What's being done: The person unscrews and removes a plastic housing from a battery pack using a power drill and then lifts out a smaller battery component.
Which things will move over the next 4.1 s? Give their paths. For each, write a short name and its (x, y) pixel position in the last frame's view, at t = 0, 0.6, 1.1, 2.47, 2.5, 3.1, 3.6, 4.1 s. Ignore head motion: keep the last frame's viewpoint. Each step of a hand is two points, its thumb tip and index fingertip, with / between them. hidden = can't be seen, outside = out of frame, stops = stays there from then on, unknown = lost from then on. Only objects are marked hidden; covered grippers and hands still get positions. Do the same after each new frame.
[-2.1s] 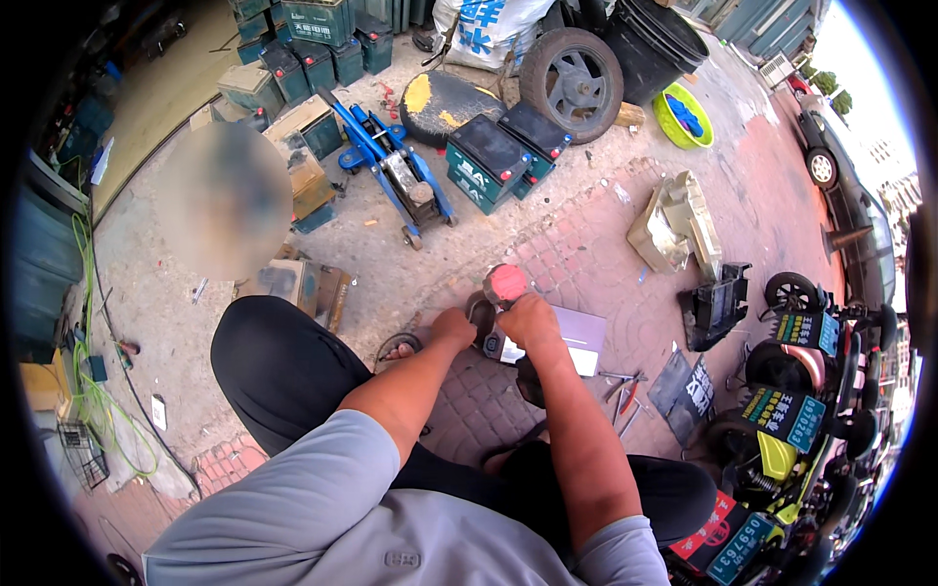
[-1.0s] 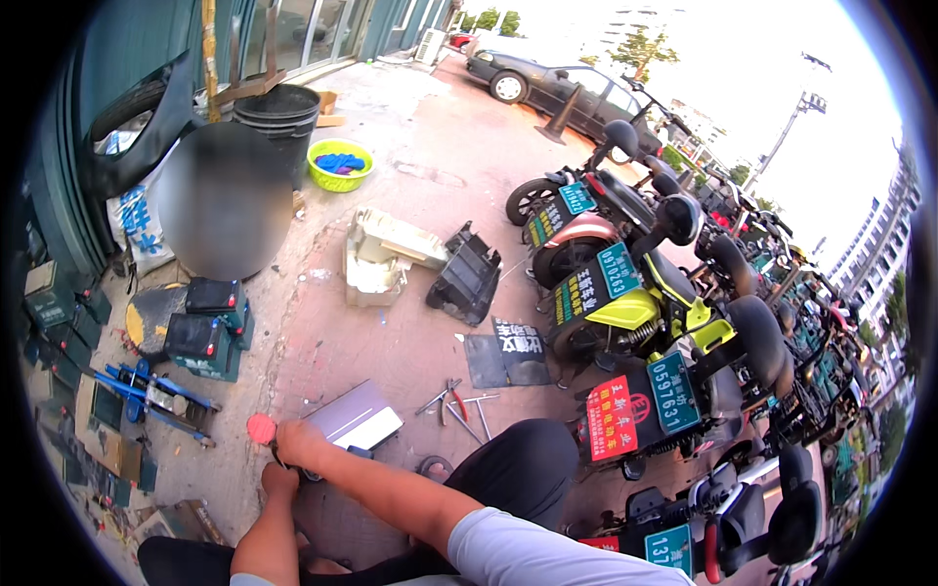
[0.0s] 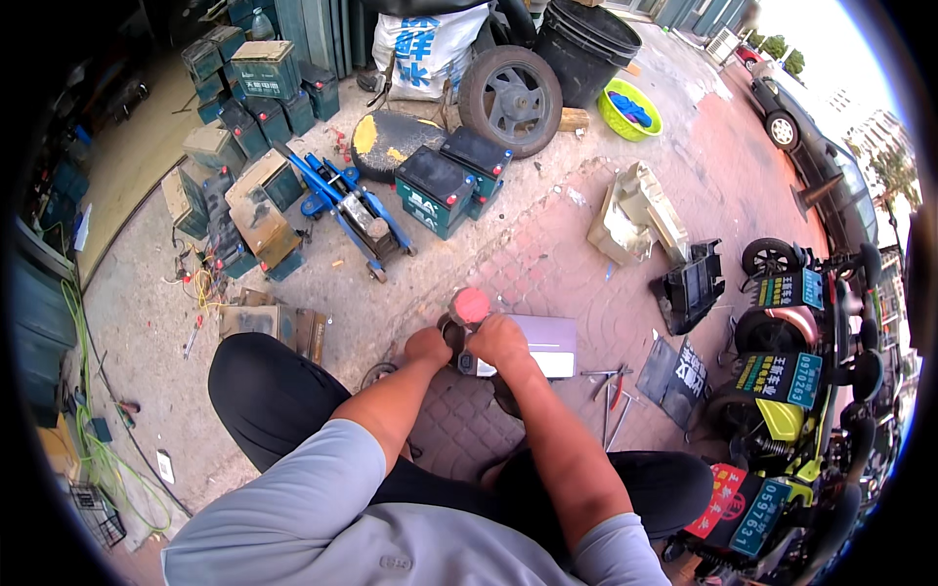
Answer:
red and black cordless drill: (476, 318) (499, 325) (562, 353) (525, 389) (524, 390) (513, 391) stops
left hand: (445, 351)/(437, 344) (444, 351)/(437, 351) (449, 323)/(439, 323) (435, 331)/(441, 330) (434, 331)/(441, 331) (438, 335)/(431, 346) (448, 343)/(432, 347) (448, 345)/(432, 344)
right hand: (473, 336)/(485, 335) (487, 343)/(501, 346) (541, 370)/(548, 362) (515, 407)/(531, 404) (514, 407)/(529, 404) (508, 409)/(524, 406) (508, 406)/(516, 406) (512, 403)/(515, 403)

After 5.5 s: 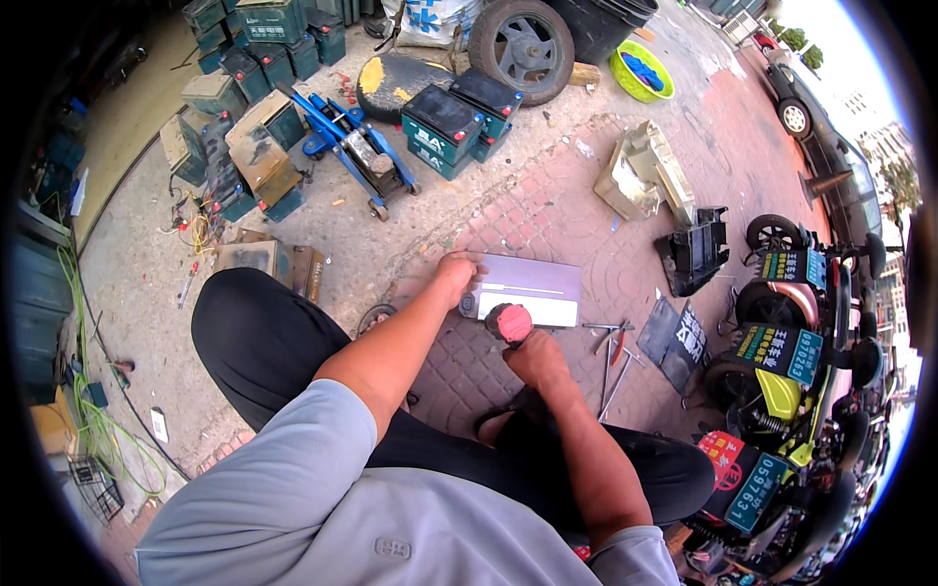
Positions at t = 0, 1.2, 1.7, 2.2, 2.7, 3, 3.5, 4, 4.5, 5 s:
red and black cordless drill: (514, 330) (535, 328) (590, 306) (643, 321) (610, 329) (603, 332) (603, 333) (603, 330) stops
left hand: (473, 270)/(483, 258) (485, 273)/(490, 276) (467, 267)/(475, 262) (504, 278)/(502, 280) (511, 291)/(517, 281) (512, 291)/(520, 280) stops
right hand: (512, 350)/(519, 350) (525, 350)/(534, 345) (575, 326)/(581, 318) (633, 340)/(641, 337) (604, 346)/(611, 349) (600, 345)/(606, 351) (607, 345)/(607, 350) stops

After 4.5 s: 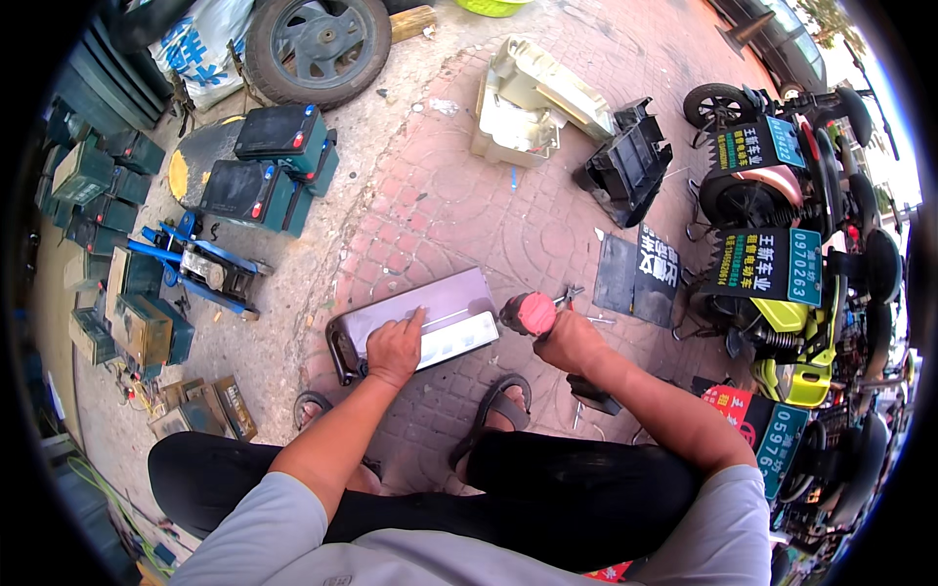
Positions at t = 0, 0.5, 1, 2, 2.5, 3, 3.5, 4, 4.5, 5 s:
red and black cordless drill: (538, 321) (537, 320) (556, 298) (497, 323) (537, 292) (519, 282) (523, 281) (523, 280) (524, 285) (543, 301)
left hand: (415, 330)/(422, 310) (417, 329)/(423, 309) (416, 329)/(422, 310) (430, 335)/(417, 336) (431, 332)/(417, 340) unknown
right hand: (542, 341)/(550, 337) (544, 341)/(549, 337) (548, 324)/(557, 318) (496, 361)/(499, 348) (532, 320)/(540, 315) (529, 310)/(536, 310) (528, 306)/(531, 304) (527, 305)/(532, 298) (526, 304)/(533, 300) (533, 311)/(541, 305)

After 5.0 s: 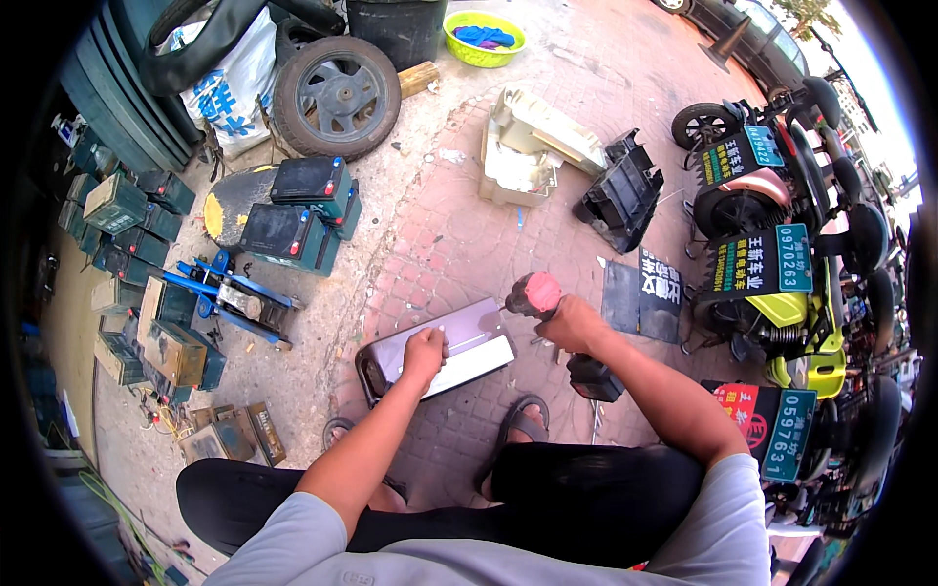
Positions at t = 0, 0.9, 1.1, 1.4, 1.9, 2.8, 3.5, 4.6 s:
red and black cordless drill: (545, 305) (605, 376) (593, 374) (594, 380) (601, 386) stops
purple housing cover with white stripe and pale interior: (443, 350) (443, 350) (443, 350) (444, 354) (485, 333) (453, 316) (454, 319) (410, 302)
dark housing base shell with handle: hidden hidden hidden hidden (513, 359) (477, 322) (487, 305) (509, 348)
left hand: (442, 330)/(444, 343) (335, 351)/(340, 350) (356, 366)/(359, 379) (370, 356)/(378, 370) (478, 367)/(470, 365) (472, 371)/(450, 372) (471, 365)/(437, 390) (374, 283)/(388, 307)
right hand: (543, 330)/(550, 325) (603, 387)/(615, 375) (591, 388)/(605, 378) (592, 372)/(606, 358) (534, 337)/(499, 340) (548, 342)/(534, 351) (477, 392)/(473, 337) (522, 366)/(561, 339)

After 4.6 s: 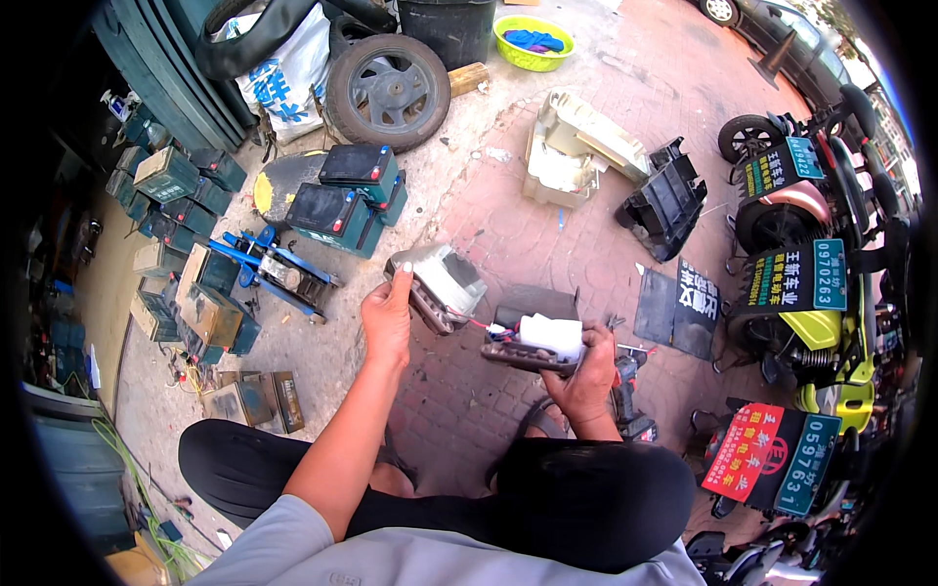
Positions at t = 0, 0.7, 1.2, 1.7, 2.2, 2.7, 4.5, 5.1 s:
purple housing cover with white stripe and pale interior: (440, 284) (460, 267) (435, 269) (409, 281) stops
dark housing base shell with handle: (533, 340) (482, 368) (416, 348) stops
black battery block with white connector: (536, 308) (514, 334) (485, 340) stops
white foam pad: (550, 334) (475, 377) (490, 411) stops
left hand: (405, 262)/(417, 287) (440, 236)/(446, 251) (376, 253)/(379, 266) (331, 292)/(328, 295) (393, 344)/(396, 335) (401, 352)/(391, 346) (391, 352)/(386, 351) (342, 334)/(340, 330)
right hand: (544, 359)/(585, 334) (493, 421)/(499, 377) (497, 407)/(499, 387) (507, 386)/(509, 371) (468, 372)/(467, 359) (423, 370)/(416, 336) (413, 355)/(411, 351) (439, 318)/(432, 320)

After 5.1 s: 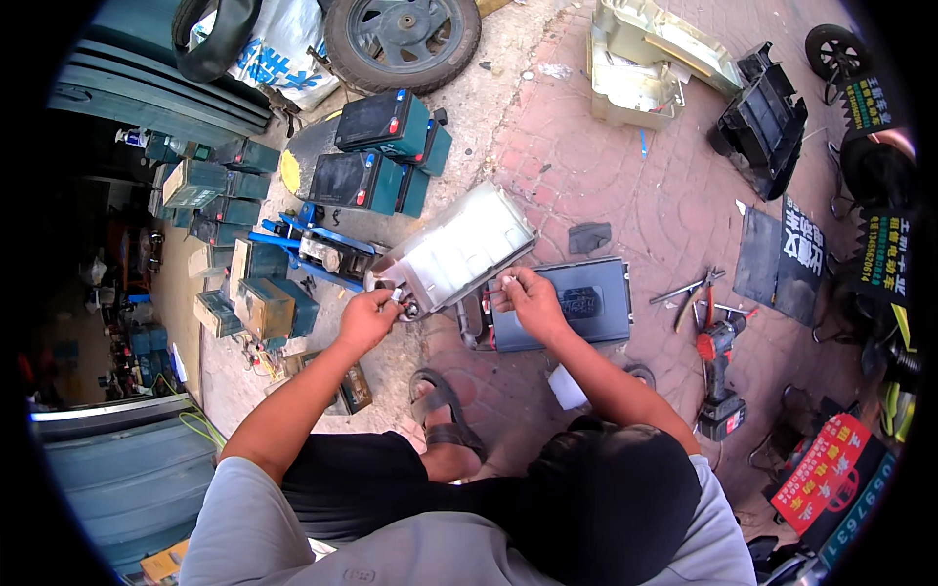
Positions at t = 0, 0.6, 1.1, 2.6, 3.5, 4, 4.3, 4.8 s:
dark housing base shell with handle: (475, 316) (475, 316) (475, 316) (475, 316) (475, 316) (475, 316) (506, 346) (552, 390)
black battery block with white connector: (564, 303) (564, 303) (564, 303) (564, 303) (564, 303) (566, 303) (574, 287) (587, 307)
left hand: (397, 307)/(396, 301) (486, 333)/(479, 327) (492, 324)/(491, 334) (467, 334)/(463, 340) (460, 362)/(460, 371) (499, 369)/(502, 371) (558, 342)/(560, 327) (529, 333)/(540, 338)
right hand: (505, 280)/(498, 281) (513, 282)/(519, 261) (566, 301)/(566, 282) (490, 337)/(490, 333) (487, 330)/(483, 319) (514, 362)/(501, 335) (543, 340)/(547, 330) (649, 302)/(627, 314)

